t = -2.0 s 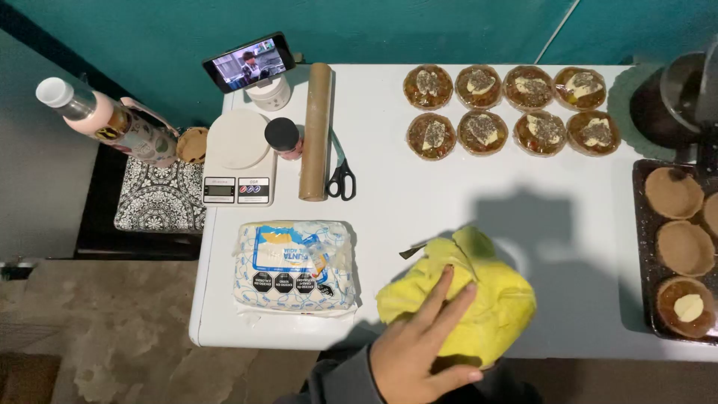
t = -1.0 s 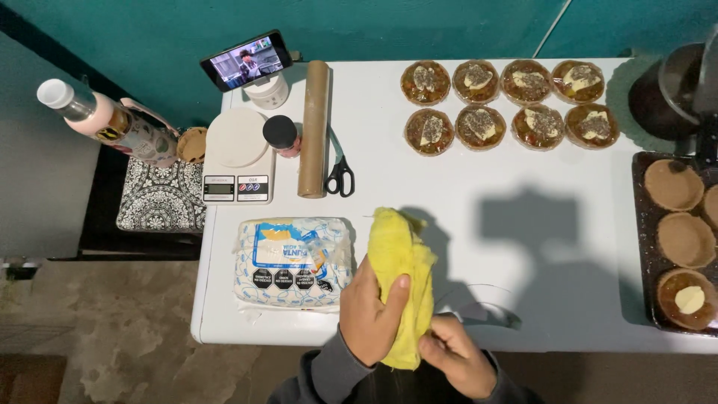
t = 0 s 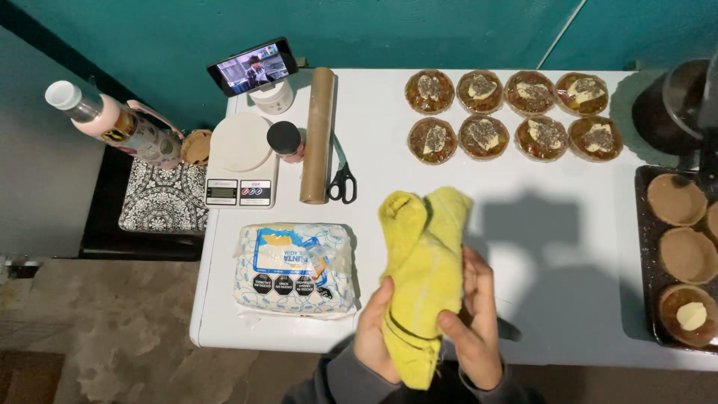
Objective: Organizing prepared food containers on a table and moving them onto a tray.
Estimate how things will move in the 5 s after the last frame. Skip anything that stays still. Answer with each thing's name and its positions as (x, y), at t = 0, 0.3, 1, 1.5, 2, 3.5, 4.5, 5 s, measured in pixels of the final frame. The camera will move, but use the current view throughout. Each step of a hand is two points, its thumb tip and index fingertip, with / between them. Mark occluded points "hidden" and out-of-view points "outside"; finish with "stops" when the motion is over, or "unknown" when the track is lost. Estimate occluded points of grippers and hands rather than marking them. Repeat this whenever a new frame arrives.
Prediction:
yellow cloth: (423, 281) (418, 297) (432, 321) (397, 282) (403, 315) (449, 294) (416, 305) (480, 271)
left hand: (386, 277)/(424, 262) (449, 324)/(471, 284) (441, 327)/(433, 299) (353, 251)/(398, 244) (403, 336)/(426, 284) (420, 311)/(432, 302) (464, 370)/(474, 350) (413, 255)/(419, 237)
right hand: (442, 309)/(453, 262) (461, 291)/(456, 267) (441, 355)/(432, 324) (468, 318)/(480, 292) (435, 310)/(432, 285) (495, 361)/(507, 346) (462, 360)/(461, 316) (616, 256)/(594, 235)

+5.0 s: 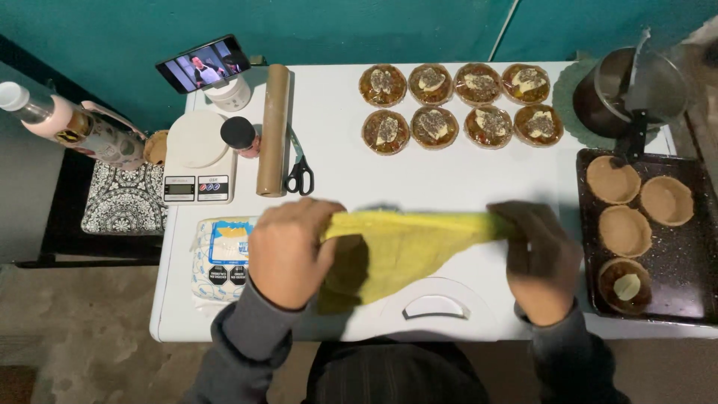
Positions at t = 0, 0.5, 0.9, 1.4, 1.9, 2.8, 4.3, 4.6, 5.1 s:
yellow cloth: (398, 247) (443, 246) (440, 265) (431, 233) (428, 229) (311, 73) (372, 213) (370, 217) (390, 207)
plastic-wrapped filled tart: (385, 132) (385, 132) (385, 132) (385, 132) (385, 132) (385, 132) (334, 132) (323, 128) (328, 124)
plastic-wrapped filled tart: (383, 85) (383, 85) (383, 85) (383, 85) (383, 85) (383, 85) (383, 85) (383, 85) (365, 70)
left hand: (334, 234)/(338, 217) (365, 340)/(369, 325) (382, 303)/(382, 287) (380, 275)/(357, 261) (414, 263)/(409, 230) (314, 75)/(298, 67) (413, 222)/(411, 208) (415, 225)/(413, 204) (415, 230)/(416, 190)
right hand: (520, 226)/(501, 208) (545, 322)/(534, 312) (517, 309)/(508, 295) (485, 270)/(503, 254) (440, 236)/(438, 223) (361, 167)/(388, 118) (326, 153)/(345, 94) (313, 138)/(332, 85) (353, 96)/(367, 45)

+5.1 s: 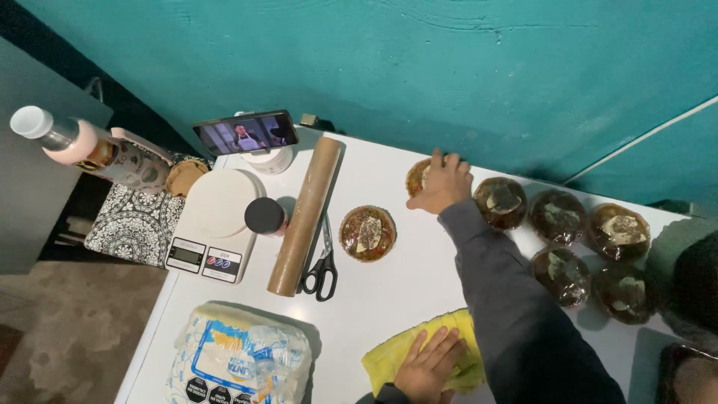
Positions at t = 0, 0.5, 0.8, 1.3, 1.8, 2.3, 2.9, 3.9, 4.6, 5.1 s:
yellow cloth: (423, 353) (418, 364) (437, 347) (437, 216) (423, 305) (417, 373) (413, 374) (499, 293) (506, 242) (493, 317)
plastic-wrapped filled tart: (429, 181) (389, 182) stops
plastic-wrapped filled tart: (500, 202) (500, 202) (500, 202) (515, 205) (494, 192) (443, 184) (449, 190) stops
plastic-wrapped filled tart: (494, 265) (494, 265) (494, 265) (494, 265) (494, 265) (494, 265) (472, 257) (435, 251) stops
plastic-wrapped filled tart: (558, 215) (558, 215) (558, 215) (558, 215) (558, 215) (558, 215) (558, 215) (556, 213) (615, 230) (540, 201)
left hand: (447, 394)/(460, 346) (457, 378)/(461, 359) (435, 366)/(438, 333) (448, 227)/(449, 191) (441, 319)/(446, 287) outside/(443, 375) outside/(442, 373) (485, 303)/(484, 258) (531, 241)/(533, 220) (522, 317)/(525, 294)
right hand: (408, 208)/(439, 150) (386, 197)/(421, 146) (469, 209)/(517, 176) (491, 226)/(536, 175) (470, 220)/(501, 162) (424, 210)/(461, 156) (470, 291)/(483, 228) (524, 222)/(581, 184) (587, 251)/(633, 197) (517, 228)/(554, 170)

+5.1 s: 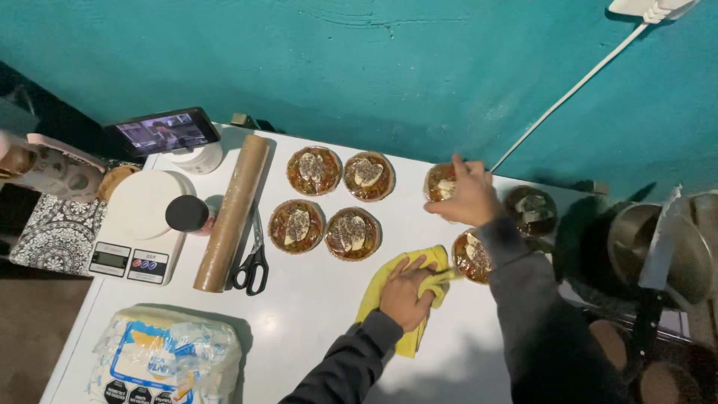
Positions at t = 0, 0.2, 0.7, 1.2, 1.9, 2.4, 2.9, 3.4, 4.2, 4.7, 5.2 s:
yellow cloth: (406, 294) (405, 326) (401, 362) (401, 364) (394, 365) (428, 363) (468, 365) (498, 215) (489, 374) (483, 386) (483, 396)
plastic-wrapped filled tart: (448, 185) (425, 184) (426, 194) stops
plastic-wrapped filled tart: (530, 210) (530, 210) (525, 207) (523, 195) (408, 246) (417, 257) stops
plastic-wrapped filled tart: (475, 256) (475, 256) (475, 256) (475, 256) (475, 256) (483, 254) (582, 278) (641, 289) (483, 207) (489, 212) (489, 212)
plastic-wrapped filled tart: (542, 254) (542, 254) (542, 254) (542, 254) (542, 254) (542, 254) (542, 254) (542, 254) (542, 254) (527, 265) (478, 263)
left hand: (430, 293)/(435, 272) (424, 333)/(432, 309) (427, 387)/(427, 369) (426, 387)/(429, 369) (418, 395)/(433, 369) (423, 366)/(432, 337) (472, 345)/(475, 323) (497, 194)/(495, 181) (488, 392)/(490, 365) (482, 403)/(486, 378) (468, 390)/(469, 365)
right hand: (429, 211)/(460, 156) (406, 210)/(434, 158) (499, 211)/(547, 171) (498, 212)/(534, 175) (388, 276)/(415, 214) (470, 281)/(483, 224) (556, 304)/(582, 238) (604, 324)/(637, 243) (461, 233)/(487, 183) (507, 289)/(529, 232) (456, 283)/(493, 229)

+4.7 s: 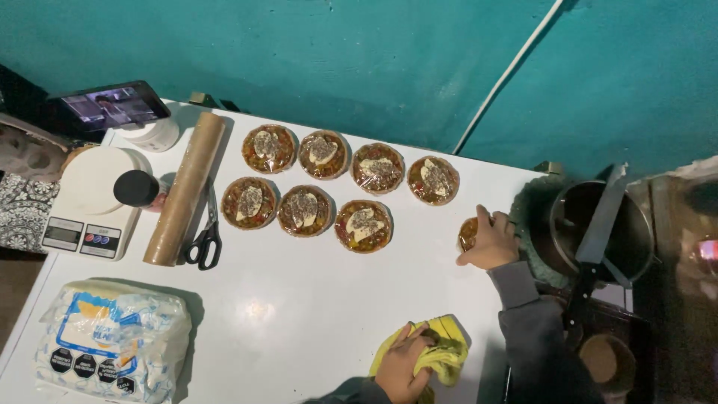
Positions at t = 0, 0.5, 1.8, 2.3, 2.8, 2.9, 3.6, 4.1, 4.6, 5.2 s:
yellow cloth: (429, 352) (431, 363) (506, 239) (482, 253) (477, 247) (479, 249) (467, 345) (429, 350) (341, 335) (288, 336)
plastic-wrapped filled tart: (478, 237) (427, 234) stops
left hand: (426, 368)/(432, 345) (416, 357)/(421, 335) (427, 364)/(440, 324) (368, 391)/(386, 369) outside/(363, 391) outside/(359, 392) outside outside outside outside
right hand: (459, 261)/(482, 205) (407, 255)/(443, 202) (513, 230)/(546, 192) (469, 256)/(465, 224) (477, 232)/(469, 205) (476, 238)/(464, 211) (447, 342)/(452, 304) (386, 336)/(397, 311) (295, 333)/(291, 306) (244, 354)/(223, 342)

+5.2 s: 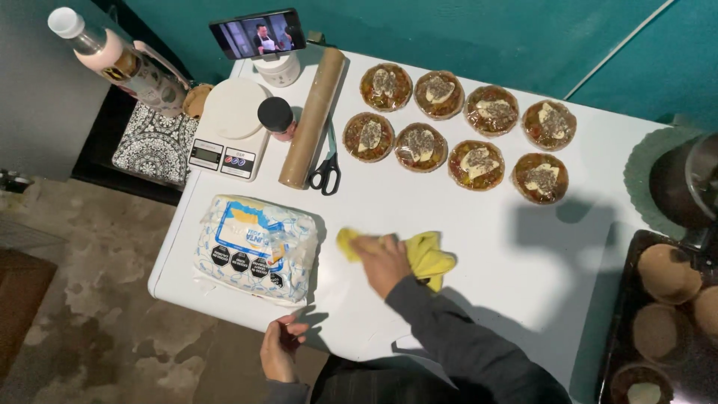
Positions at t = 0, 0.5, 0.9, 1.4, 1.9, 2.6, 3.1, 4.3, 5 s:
yellow cloth: (406, 254) (346, 298) (460, 262) (401, 227) (543, 229) (507, 264) (572, 295) (523, 355) outside
left hand: (271, 323)/(289, 316) (267, 316)/(285, 309) (278, 314)/(297, 308) (291, 310)/(312, 306) (307, 309)/(331, 308) (444, 380)/(466, 397) (480, 393)/outside (478, 373)/(505, 389) (474, 373)/(495, 380)
right hand: (369, 267)/(349, 256) (346, 365)/(338, 362) (442, 310)/(442, 316) (387, 265)/(371, 275) (511, 240)/(486, 235) (475, 288)/(455, 291) (577, 266)/(574, 236) (504, 350)/(482, 335) outside/(497, 393)

